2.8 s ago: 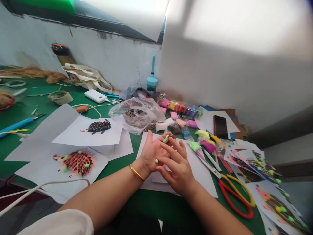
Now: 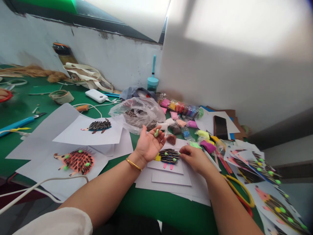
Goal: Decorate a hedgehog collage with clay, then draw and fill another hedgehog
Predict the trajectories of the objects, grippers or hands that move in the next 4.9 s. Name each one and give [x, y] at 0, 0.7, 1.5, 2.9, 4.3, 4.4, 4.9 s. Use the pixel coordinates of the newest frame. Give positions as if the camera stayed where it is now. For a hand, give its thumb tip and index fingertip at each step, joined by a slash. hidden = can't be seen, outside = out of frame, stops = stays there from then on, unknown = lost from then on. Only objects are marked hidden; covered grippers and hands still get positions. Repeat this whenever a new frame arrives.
green clay lump: [157, 133] [157, 134] [156, 137] hidden [178, 148] stops
left hand: [145, 126]/[159, 126] [145, 126]/[160, 127] [151, 124]/[162, 133] [180, 146]/[175, 159] [180, 147]/[180, 150] [180, 147]/[180, 151] [179, 147]/[177, 149]
right hand: [181, 155]/[180, 155] [178, 154]/[177, 155] [182, 149]/[178, 149] [180, 153]/[176, 152] [182, 149]/[179, 148] [182, 149]/[178, 145] [186, 147]/[183, 145]

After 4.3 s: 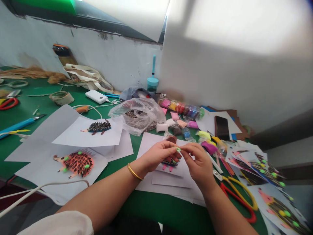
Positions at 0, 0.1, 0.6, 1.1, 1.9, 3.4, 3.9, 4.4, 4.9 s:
green clay lump: [179, 150] [179, 150] [177, 149] [170, 145] [161, 138] [165, 140] stops
small green clay ball: hidden hidden [184, 149] [184, 149] hidden [160, 151] [157, 153] [164, 154] [171, 154]
left hand: [180, 149]/[181, 152] [181, 149]/[181, 152] [180, 149]/[178, 150] [179, 146]/[175, 151] [145, 130]/[164, 132] [150, 129]/[169, 133] [151, 130]/[171, 133] [150, 129]/[170, 133] [150, 129]/[168, 132]
right hand: [183, 151]/[179, 149] [183, 151]/[179, 146] [187, 149]/[183, 147] [185, 150]/[180, 146] [156, 173]/[151, 154] [161, 168]/[160, 147] [160, 169]/[159, 149] [159, 172]/[155, 155] [173, 157]/[172, 154]

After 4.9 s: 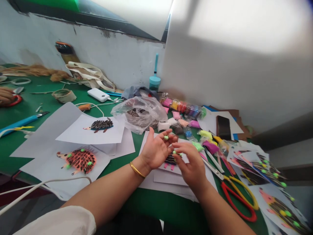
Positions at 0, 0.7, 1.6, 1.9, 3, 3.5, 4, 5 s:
green clay lump: [166, 138] [155, 135] [162, 133] [162, 133] [163, 134] [167, 135] [175, 140] [179, 145]
small green clay ball: [174, 152] [177, 151] [180, 146] [177, 150] stops
bag of green clay: [198, 146] [198, 146] [198, 146] [198, 146] [198, 146] [196, 144] [189, 146] [186, 149]
left hand: [152, 127]/[170, 131] [146, 126]/[158, 127] [161, 130]/[163, 131] [161, 130]/[163, 131] [163, 133]/[164, 131] [168, 132]/[167, 133] [178, 143]/[176, 139] [180, 145]/[179, 145]
right hand: [175, 155]/[174, 152] [178, 151]/[177, 149] [182, 147]/[180, 145] [179, 151]/[177, 149] [174, 150]/[172, 150] [191, 144]/[197, 136] [185, 147]/[188, 132] [179, 153]/[178, 141]

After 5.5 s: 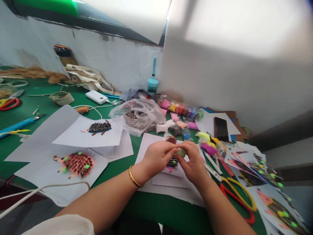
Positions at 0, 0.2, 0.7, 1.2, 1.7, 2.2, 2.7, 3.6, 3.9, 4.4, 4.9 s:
bag of green clay: [181, 152] [182, 151] [182, 149] [179, 150] [179, 151] [179, 151] [191, 147] hidden hidden hidden [193, 147]
bag of magenta clay: [209, 149] [209, 149] [209, 149] [209, 149] [209, 149] [209, 149] [209, 149] [182, 148] [182, 150] [192, 141] [198, 142]
bag of yellow clay: [218, 144] [218, 144] [218, 144] [218, 144] [218, 144] [218, 144] [218, 144] [218, 144] [218, 144] [218, 144] [210, 141]
left hand: [177, 150]/[180, 151] [180, 156]/[186, 147] [176, 149]/[179, 145] [175, 147]/[178, 145] [173, 147]/[177, 146] [174, 147]/[174, 140] [169, 139]/[168, 137] [176, 148]/[178, 144] [176, 146]/[176, 144] [172, 141]/[172, 138] [163, 132]/[164, 132]
right hand: [177, 154]/[178, 147] [179, 153]/[182, 141] [180, 153]/[183, 137] [177, 155]/[178, 138] [177, 156]/[177, 139] [177, 155]/[177, 138] [189, 147]/[188, 138] [182, 152]/[180, 145] [180, 153]/[179, 147] [189, 144]/[191, 138] [209, 145]/[210, 142]

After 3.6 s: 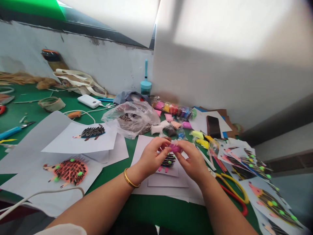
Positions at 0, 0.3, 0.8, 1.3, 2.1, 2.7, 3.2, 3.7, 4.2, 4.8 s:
bag of magenta clay: [175, 148] [175, 150] [185, 141] [190, 141] stops
bag of yellow clay: [211, 142] [211, 142] [211, 142] [204, 139] [190, 140] [178, 149] [175, 150] [175, 153] stops
left hand: [170, 149]/[172, 145] [169, 147]/[169, 145] [166, 142]/[166, 139] [156, 134]/[158, 134] [164, 141]/[165, 140] [169, 146]/[168, 147] [166, 148]/[170, 147] [170, 153]/[172, 152] stops
right hand: [176, 152]/[174, 145] [174, 153]/[173, 148] [183, 144]/[185, 138] [203, 144]/[204, 141] [190, 142]/[190, 136] [171, 154]/[174, 142] [175, 152]/[173, 149] [173, 154]/[171, 151] [174, 153]/[175, 152] [172, 155]/[171, 154]

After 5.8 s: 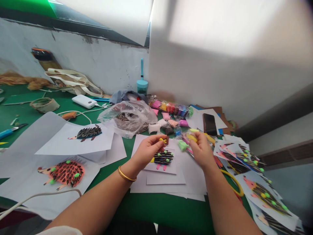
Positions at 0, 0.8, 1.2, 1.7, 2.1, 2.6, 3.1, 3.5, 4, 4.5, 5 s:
bag of yellow clay: [191, 138] [207, 138] stops
yellow clay lump: [162, 140] [169, 149] [169, 150] [169, 151] [167, 151] [168, 154] [162, 143] [154, 137] stops
small yellow clay ball: hidden hidden hidden hidden hidden hidden [165, 152] [158, 153] [150, 155] stops
left hand: [166, 141]/[167, 139] [171, 146]/[170, 140] [171, 146]/[170, 155] [171, 148]/[170, 157] [171, 147]/[170, 154] [173, 151]/[169, 155] [163, 141]/[168, 139] [138, 131]/[158, 132] stops
right hand: [191, 139]/[192, 134] [167, 152]/[166, 146] [171, 151]/[166, 144] [170, 152]/[166, 149] [171, 151]/[168, 149] [172, 152]/[170, 153] [170, 153]/[164, 149] [149, 175]/[147, 151] [148, 175]/[148, 151] [150, 176]/[146, 156] [150, 171]/[147, 155]

